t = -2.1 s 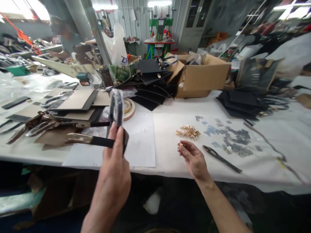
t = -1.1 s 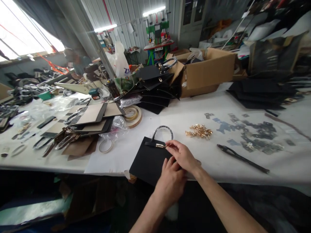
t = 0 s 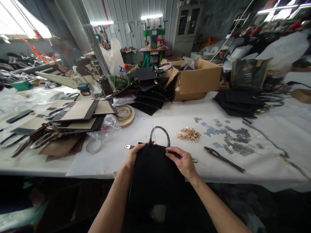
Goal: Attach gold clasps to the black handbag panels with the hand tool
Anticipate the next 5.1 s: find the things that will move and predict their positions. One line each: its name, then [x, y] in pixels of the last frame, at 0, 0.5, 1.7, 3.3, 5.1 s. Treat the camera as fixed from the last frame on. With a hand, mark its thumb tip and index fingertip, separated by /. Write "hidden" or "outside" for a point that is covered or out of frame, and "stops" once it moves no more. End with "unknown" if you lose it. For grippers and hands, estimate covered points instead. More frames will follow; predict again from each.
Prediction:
black handbag panel with handle: [156, 173] [160, 173] [158, 172] [161, 172] [164, 174]
left hand: [145, 143]/[153, 142] [147, 145]/[156, 141] [148, 146]/[156, 142] [150, 148]/[153, 144] [151, 147]/[151, 148]

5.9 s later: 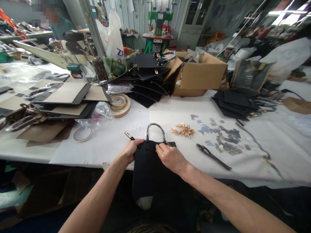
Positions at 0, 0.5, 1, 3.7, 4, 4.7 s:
black handbag panel with handle: [155, 171] [156, 170] [155, 169] hidden [146, 161] [150, 159]
gold clasp: [156, 147] [157, 147] [156, 146] hidden [148, 139] [151, 139]
right hand: [159, 150]/[156, 147] [158, 149]/[157, 150] [163, 152]/[155, 144] [247, 150]/[236, 149] [225, 147]/[220, 145] [185, 139]/[191, 125]

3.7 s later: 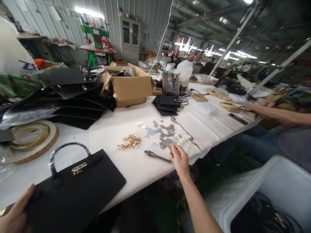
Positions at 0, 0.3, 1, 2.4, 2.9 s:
black handbag panel with handle: hidden [84, 208] [86, 205] [103, 206] [98, 208]
gold clasp: hidden [86, 174] [86, 174] [101, 177] [99, 178]
right hand: [173, 145]/[170, 146] [160, 148]/[159, 147] [132, 153]/[134, 137] [125, 149]/[123, 139] [133, 138]/[133, 132]

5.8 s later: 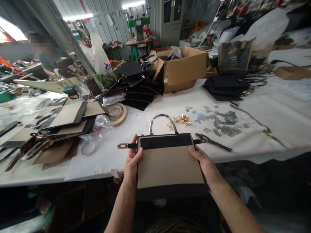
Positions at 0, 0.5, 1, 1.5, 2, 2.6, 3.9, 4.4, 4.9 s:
black handbag panel with handle: [170, 166] [161, 164] [161, 161] [162, 163] [167, 162] [167, 161] [168, 161] [169, 155] [168, 154]
left hand: [142, 148]/[137, 136] [145, 150]/[145, 144] [152, 150]/[157, 142] [163, 152]/[161, 144] [164, 149]/[164, 145] [164, 149]/[163, 146] [164, 149]/[160, 141] [161, 150]/[160, 141] [161, 150]/[158, 141]
right hand: [190, 147]/[183, 146] [175, 147]/[188, 132] [164, 150]/[163, 145] [165, 150]/[164, 146] [172, 149]/[168, 138] [224, 129]/[223, 128] [221, 134]/[222, 133] [229, 123]/[228, 123] [234, 124]/[230, 120]

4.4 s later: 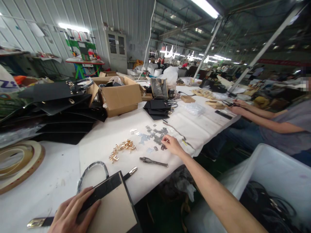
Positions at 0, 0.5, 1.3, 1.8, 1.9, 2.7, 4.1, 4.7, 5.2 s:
black handbag panel with handle: [107, 208] [107, 206] [104, 210] [104, 208] [103, 209] [102, 227] [100, 216] [100, 230] outside
small silver backing plate: hidden hidden hidden hidden hidden hidden hidden [145, 140] [86, 203]
right hand: [162, 141]/[162, 142] [165, 142]/[162, 139] [152, 138]/[151, 137] [146, 133]/[143, 132] [149, 133]/[146, 132] [156, 134]/[155, 134] [157, 142]/[155, 139] [143, 141]/[146, 139] [87, 206]/[91, 207]

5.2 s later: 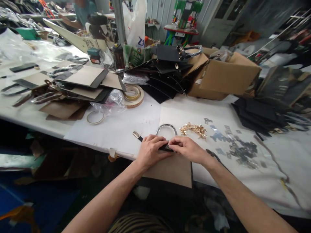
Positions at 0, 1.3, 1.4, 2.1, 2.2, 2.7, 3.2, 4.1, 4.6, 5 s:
black handbag panel with handle: [168, 168] [164, 168] [164, 168] [164, 169] [166, 170] [163, 167] [162, 166] [160, 168] [166, 169] [163, 170]
long dark metal hand tool: [220, 162] [220, 162] [220, 162] [225, 160] [232, 155] [190, 137] [190, 149] [183, 145] [195, 140] [177, 133]
left hand: [171, 154]/[169, 143] [166, 151]/[165, 147] [166, 151]/[165, 147] [166, 151]/[168, 148] [166, 151]/[168, 149] [166, 148]/[168, 146] [166, 148]/[168, 147] stops
right hand: [170, 147]/[169, 149] [169, 147]/[166, 148] [169, 147]/[166, 148] [220, 159]/[221, 159] [231, 151]/[227, 151] [188, 129]/[188, 139] [187, 137]/[183, 151] [177, 133]/[174, 146] [198, 123]/[196, 136] [174, 115]/[177, 127]

